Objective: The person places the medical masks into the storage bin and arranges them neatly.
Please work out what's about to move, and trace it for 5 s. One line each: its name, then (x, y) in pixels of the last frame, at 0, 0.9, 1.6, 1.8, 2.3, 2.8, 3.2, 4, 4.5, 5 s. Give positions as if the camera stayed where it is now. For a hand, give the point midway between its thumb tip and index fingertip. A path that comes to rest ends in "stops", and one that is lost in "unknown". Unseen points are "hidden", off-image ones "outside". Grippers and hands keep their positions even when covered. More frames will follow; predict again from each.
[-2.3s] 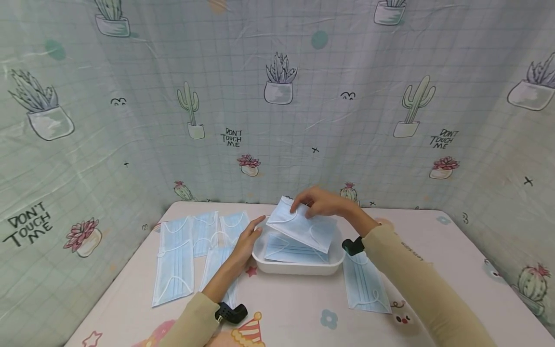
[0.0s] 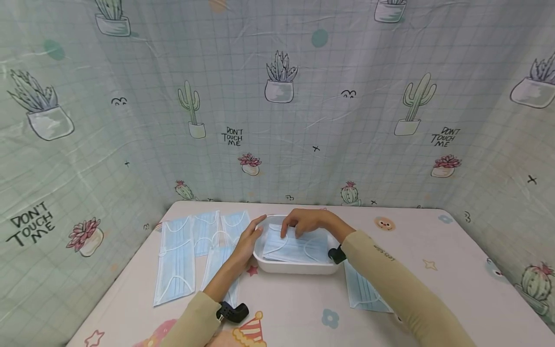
right hand: (288, 238) (292, 234) (291, 235) (291, 235) (292, 233) (294, 230) (305, 222) (351, 228) (365, 237) (371, 240)

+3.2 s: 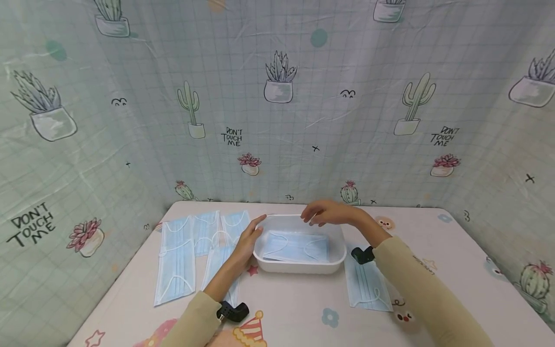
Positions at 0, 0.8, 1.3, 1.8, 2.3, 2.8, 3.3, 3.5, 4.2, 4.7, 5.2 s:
right hand: (305, 222) (351, 228) (364, 237) (371, 240) (373, 243) (372, 251) (371, 253) (372, 254) (373, 251) (376, 247) (375, 247)

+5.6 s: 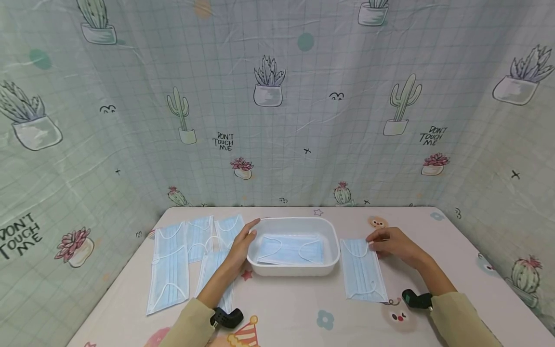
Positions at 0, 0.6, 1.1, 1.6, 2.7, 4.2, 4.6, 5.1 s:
light blue medical mask: (362, 270) (362, 266) (363, 262) (364, 259) (366, 257) (368, 250) (369, 249) (371, 246)
right hand: (366, 245) (366, 245) (366, 246) (366, 245) (366, 244) (369, 238) (369, 236) (370, 231)

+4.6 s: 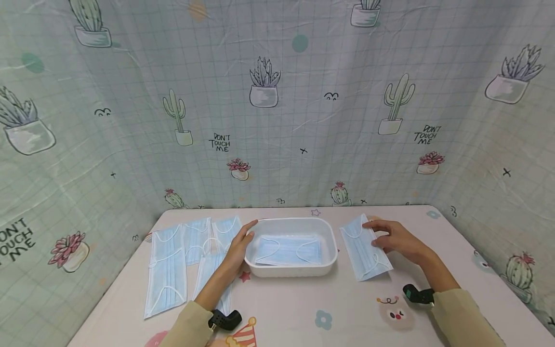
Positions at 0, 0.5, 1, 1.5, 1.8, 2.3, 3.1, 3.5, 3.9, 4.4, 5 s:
light blue medical mask: (366, 248) (368, 245) (368, 242) (369, 240) (368, 239) (367, 237) (365, 235) (361, 233) (356, 230) (350, 220) (334, 211)
right hand: (366, 235) (367, 230) (367, 229) (368, 225) (368, 224) (366, 223) (364, 221) (360, 220) (356, 218) (349, 208) (331, 200)

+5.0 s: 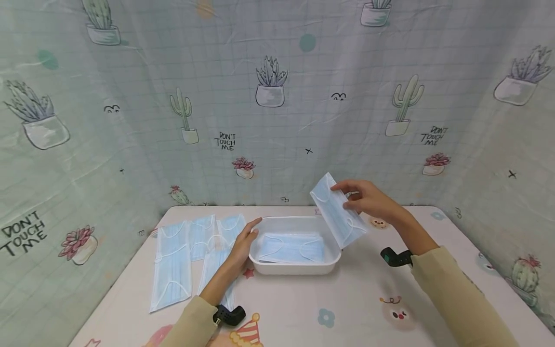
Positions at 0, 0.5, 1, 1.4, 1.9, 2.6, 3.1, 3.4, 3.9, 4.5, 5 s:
light blue medical mask: (338, 211) (328, 209) (319, 212) (311, 214) (304, 221) (298, 231) (295, 242) (294, 245) stops
right hand: (336, 199) (324, 198) (315, 201) (306, 203) (298, 210) (292, 217) (287, 231) (285, 235) stops

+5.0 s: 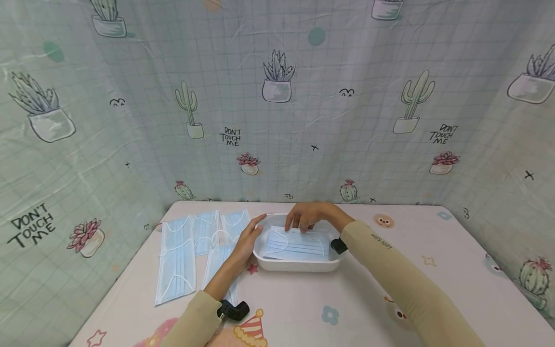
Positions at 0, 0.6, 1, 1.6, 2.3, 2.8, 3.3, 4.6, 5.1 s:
right hand: (292, 233) (293, 233) (293, 234) (296, 232) (315, 223) (332, 213) (320, 213) stops

